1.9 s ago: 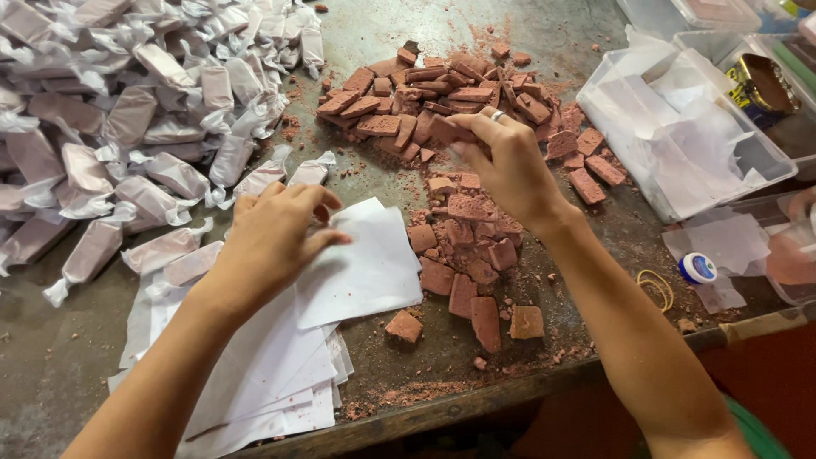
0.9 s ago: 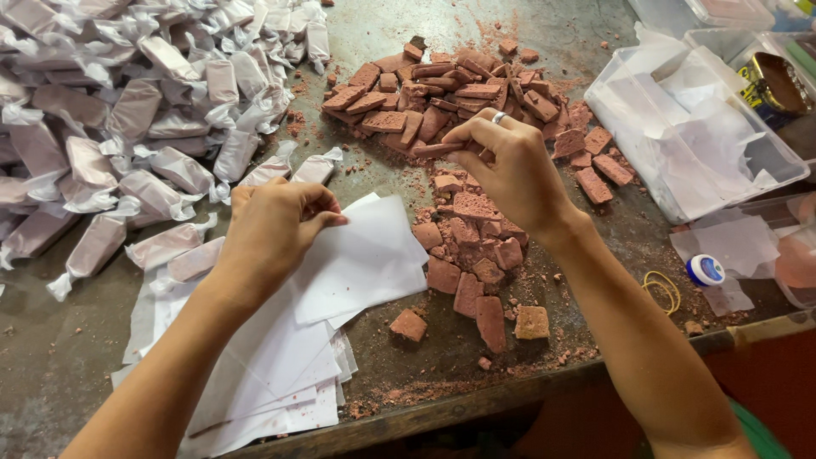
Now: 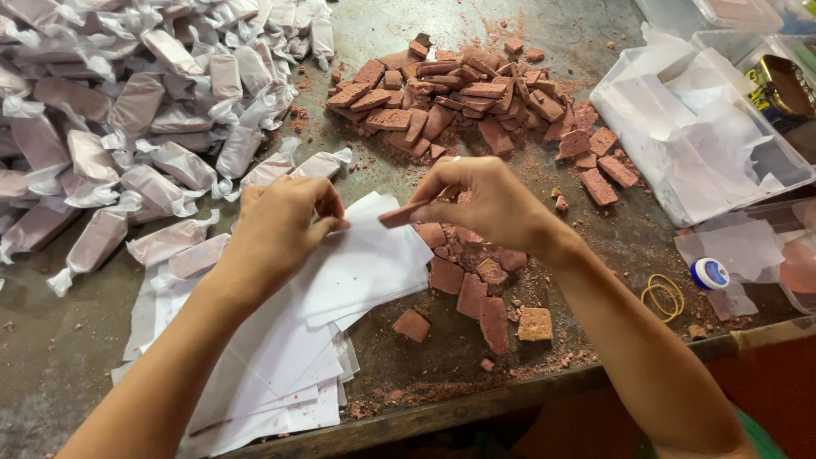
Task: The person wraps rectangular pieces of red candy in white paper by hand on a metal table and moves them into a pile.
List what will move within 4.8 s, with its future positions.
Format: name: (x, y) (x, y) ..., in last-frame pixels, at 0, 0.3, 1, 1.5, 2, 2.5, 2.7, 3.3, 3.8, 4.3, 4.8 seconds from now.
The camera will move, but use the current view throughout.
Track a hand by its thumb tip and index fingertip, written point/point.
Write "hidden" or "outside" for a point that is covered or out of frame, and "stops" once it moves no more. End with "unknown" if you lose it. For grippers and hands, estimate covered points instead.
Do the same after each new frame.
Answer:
red candy piece: (403, 213) (410, 200) (384, 199) (388, 200) (392, 200) (385, 193) (383, 196) (399, 199) (421, 210) hidden hidden
white wrapping paper sheet: (361, 259) (358, 235) (383, 200) (384, 200) (387, 201) (382, 187) (383, 187) (399, 196) (421, 211) hidden hidden
white wrapping paper sheet: hidden hidden (363, 280) (363, 280) (363, 280) (363, 280) (363, 280) (363, 280) (363, 280) (363, 280) (343, 229)
left hand: (341, 228)/(336, 218) (338, 200)/(331, 203) (373, 204)/(354, 146) (372, 201)/(360, 146) (381, 205)/(364, 152) (381, 202)/(355, 210) (386, 203)/(359, 206) (382, 205)/(383, 193) (414, 244)/(382, 239) (340, 216)/(335, 189) (319, 195)/(328, 196)
right hand: (418, 221)/(415, 210) (423, 206)/(424, 190) (403, 205)/(412, 137) (415, 192)/(404, 200) (414, 197)/(400, 190) (419, 184)/(406, 177) (403, 225)/(436, 101) (431, 198)/(434, 193) (443, 180)/(467, 171) (515, 118)/(518, 120) (479, 163)/(498, 146)

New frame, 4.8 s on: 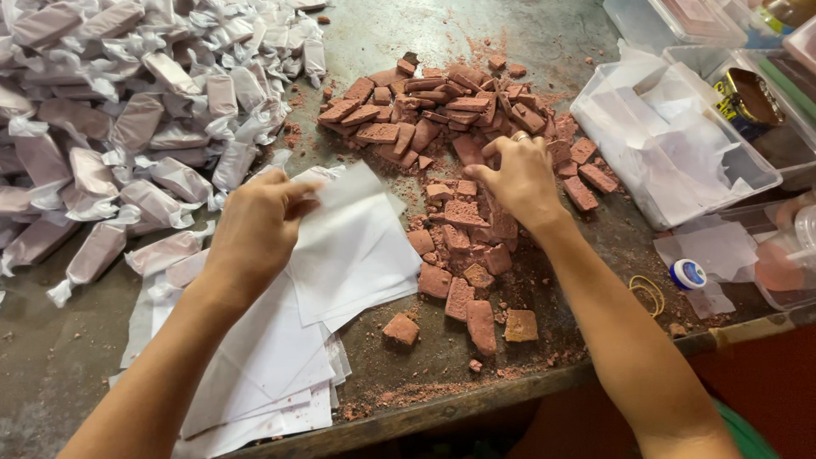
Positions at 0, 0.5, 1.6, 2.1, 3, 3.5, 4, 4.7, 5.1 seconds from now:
red candy piece: (469, 153) (382, 225) (382, 199) (384, 192) (385, 195) (399, 191) (397, 189) (200, 171) (200, 171)
white wrapping paper sheet: (338, 229) (361, 205) (382, 194) (386, 178) (385, 190) (399, 190) (396, 188) (200, 171) (200, 171)
red candy piece: (377, 133) (377, 133) (377, 133) (377, 133) (377, 133) (377, 133) (377, 133) (420, 164) (398, 188)
white wrapping paper sheet: hidden hidden (367, 253) (367, 253) (367, 253) (367, 253) (367, 253) (362, 230) (347, 194)
left hand: (316, 204)/(325, 204) (352, 200)/(350, 201) (365, 197)/(350, 155) (379, 206)/(361, 209) (371, 202)/(370, 189) (378, 218)/(380, 184) (376, 218)/(377, 218) (342, 216)/(335, 209) (341, 195)/(331, 197)
right hand: (469, 173)/(487, 157) (395, 217)/(390, 201) (407, 206)/(389, 194) (393, 207)/(382, 209) (412, 197)/(414, 186) (435, 170)/(433, 172) (431, 176)/(420, 167) (433, 183)/(432, 176) (425, 184)/(416, 177)

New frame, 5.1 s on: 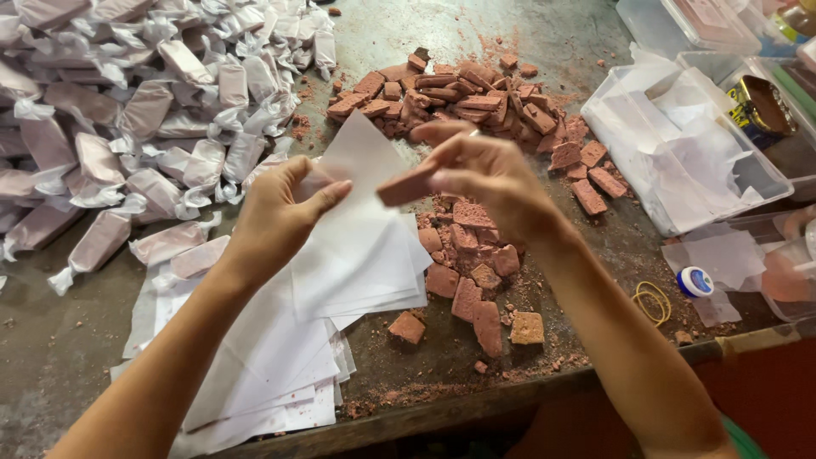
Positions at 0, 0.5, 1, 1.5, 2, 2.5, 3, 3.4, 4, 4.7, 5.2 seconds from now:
red candy piece: (407, 187) (379, 198) (401, 176) (394, 200) (394, 188) (415, 198) hidden hidden hidden hidden hidden
white wrapping paper sheet: (353, 191) (372, 192) (396, 169) (388, 188) (392, 182) (415, 194) hidden hidden hidden hidden hidden
red candy piece: hidden hidden hidden hidden hidden hidden (448, 162) (446, 159) (387, 227) (418, 186) (396, 190)
white wrapping paper sheet: hidden hidden (359, 257) (359, 257) (359, 257) (359, 257) (359, 257) (364, 251) (366, 209) (376, 206) (363, 167)
left hand: (346, 191)/(335, 194) (376, 223)/(356, 162) (330, 200)/(308, 102) (382, 204)/(357, 195) (378, 206)/(379, 183) (397, 225)/(373, 236) (342, 202)/(329, 182) (333, 231)/(328, 226) (349, 211)/(324, 208) (310, 200)/(307, 193) (377, 206)/(338, 144)
right hand: (432, 183)/(424, 176) (424, 172)/(432, 141) (426, 176)/(410, 169) (395, 216)/(404, 131) (426, 195)/(428, 188) (442, 180)/(463, 172) (488, 142)/(487, 140) (453, 180)/(455, 159) (405, 233)/(403, 216) (434, 189)/(432, 170) (416, 189)/(422, 165)

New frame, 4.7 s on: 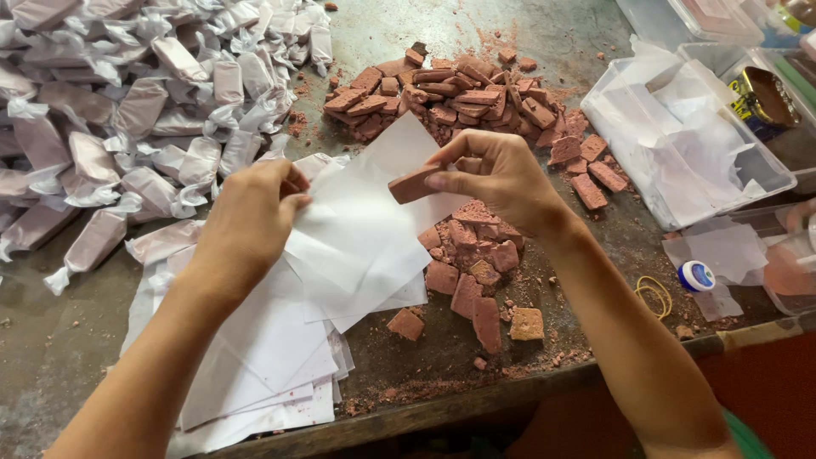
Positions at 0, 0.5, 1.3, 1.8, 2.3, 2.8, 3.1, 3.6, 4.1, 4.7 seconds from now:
red candy piece: (416, 184) (394, 188) (391, 193) (382, 189) (409, 181) (408, 188) (398, 197) (407, 184) (314, 46) hidden
white wrapping paper sheet: (372, 204) (356, 166) (372, 179) (369, 160) (394, 143) (380, 144) (386, 177) (399, 168) (307, 14) hidden
white wrapping paper sheet: hidden hidden hidden (351, 246) (351, 246) (351, 246) (351, 246) (351, 246) (351, 246) (339, 208)
left hand: (309, 198)/(305, 191) (374, 204)/(335, 141) (384, 202)/(345, 125) (378, 196)/(347, 202) (353, 180)/(307, 115) (389, 210)/(345, 121) (410, 242)/(396, 191) (376, 216)/(387, 194) (271, 137)/(271, 108) (316, 202)/(313, 189)
right hand: (432, 186)/(430, 167) (414, 186)/(419, 162) (413, 199)/(399, 188) (432, 180)/(394, 159) (427, 183)/(454, 86) (423, 195)/(442, 84) (424, 194)/(426, 186) (443, 162)/(450, 164) (464, 139)/(459, 144) (455, 193)/(460, 171)

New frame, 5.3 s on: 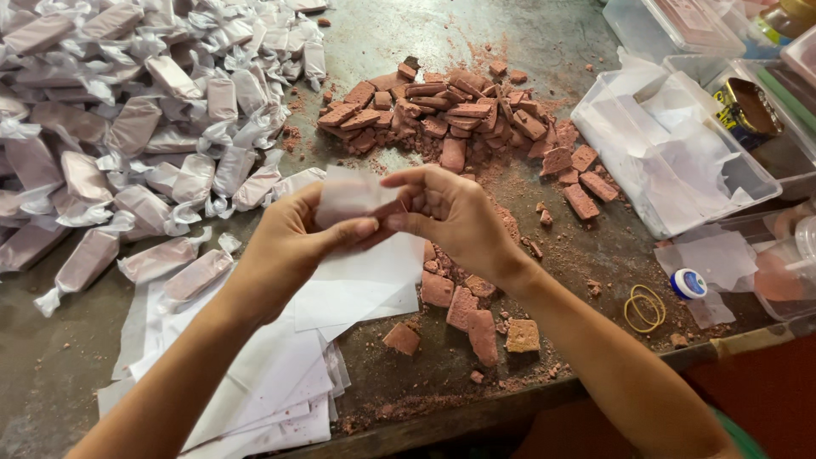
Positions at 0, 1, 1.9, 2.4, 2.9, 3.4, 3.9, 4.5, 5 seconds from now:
red candy piece: (379, 224) (400, 195) (403, 223) (402, 200) (409, 225) hidden hidden hidden hidden
white wrapping paper sheet: (361, 223) (395, 192) (399, 218) (403, 199) (412, 224) hidden hidden hidden hidden
red candy piece: (580, 201) (580, 201) (580, 201) (580, 201) (580, 201) (580, 201) (580, 201) (580, 201) (525, 176)
white wrapping paper sheet: hidden (368, 276) (368, 276) (368, 276) (368, 276) (348, 270) (340, 222) (328, 196) (349, 221)
chipped red candy piece: (556, 161) (556, 161) (556, 161) (556, 161) (556, 161) (545, 174) (542, 130) (523, 182) hidden
left hand: (377, 225)/(372, 195) (390, 238)/(371, 166) (387, 230)/(394, 215) (378, 235)/(378, 183) (397, 247)/(372, 253) (337, 258)/(316, 235) (306, 205)/(297, 210) (306, 189)/(293, 172) (318, 197)/(325, 196)
right hand: (389, 227)/(385, 179) (423, 203)/(408, 190) (419, 211)/(417, 210) (432, 180)/(437, 185) (411, 204)/(429, 198) (556, 179)/(546, 170) (550, 154)/(539, 146) (530, 150)/(516, 148) (513, 177)/(527, 181)

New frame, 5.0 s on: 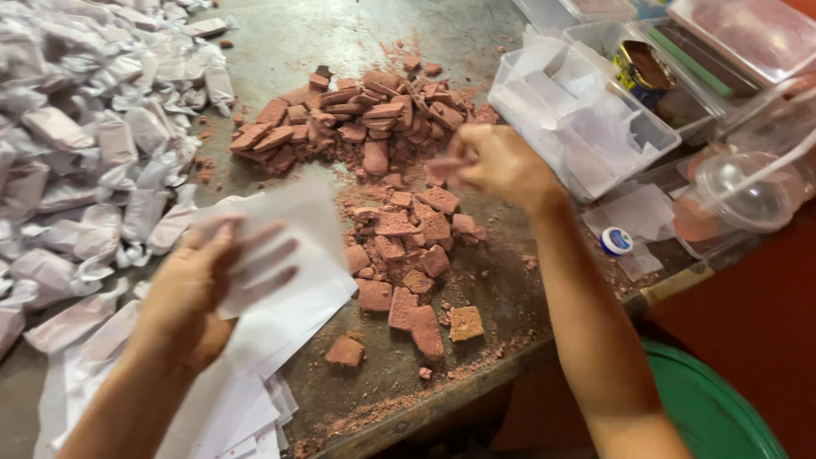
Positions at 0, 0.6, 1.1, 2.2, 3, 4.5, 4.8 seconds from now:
red candy piece: (446, 167) (297, 259) (303, 235) (321, 222) (311, 256) hidden hidden
white wrapping paper sheet: (270, 245) (295, 240) (294, 229) (324, 224) (312, 253) hidden hidden
red candy piece: (510, 164) (510, 164) (510, 164) (510, 164) (510, 164) (485, 169) (420, 167)
white wrapping paper sheet: (291, 312) (291, 312) (291, 312) (291, 312) (291, 312) (285, 286) (275, 271)
left hand: (232, 226)/(241, 223) (282, 252)/(267, 200) (284, 244)/(287, 237) (225, 226)/(217, 191) (315, 264)/(309, 250) (255, 275)/(238, 275) (241, 239)/(240, 251)
right hand: (435, 170)/(451, 172) (323, 243)/(325, 160) (332, 243)/(321, 230) (347, 218)/(343, 220) (339, 238)/(334, 240) (475, 176)/(485, 183) (422, 161)/(409, 165)

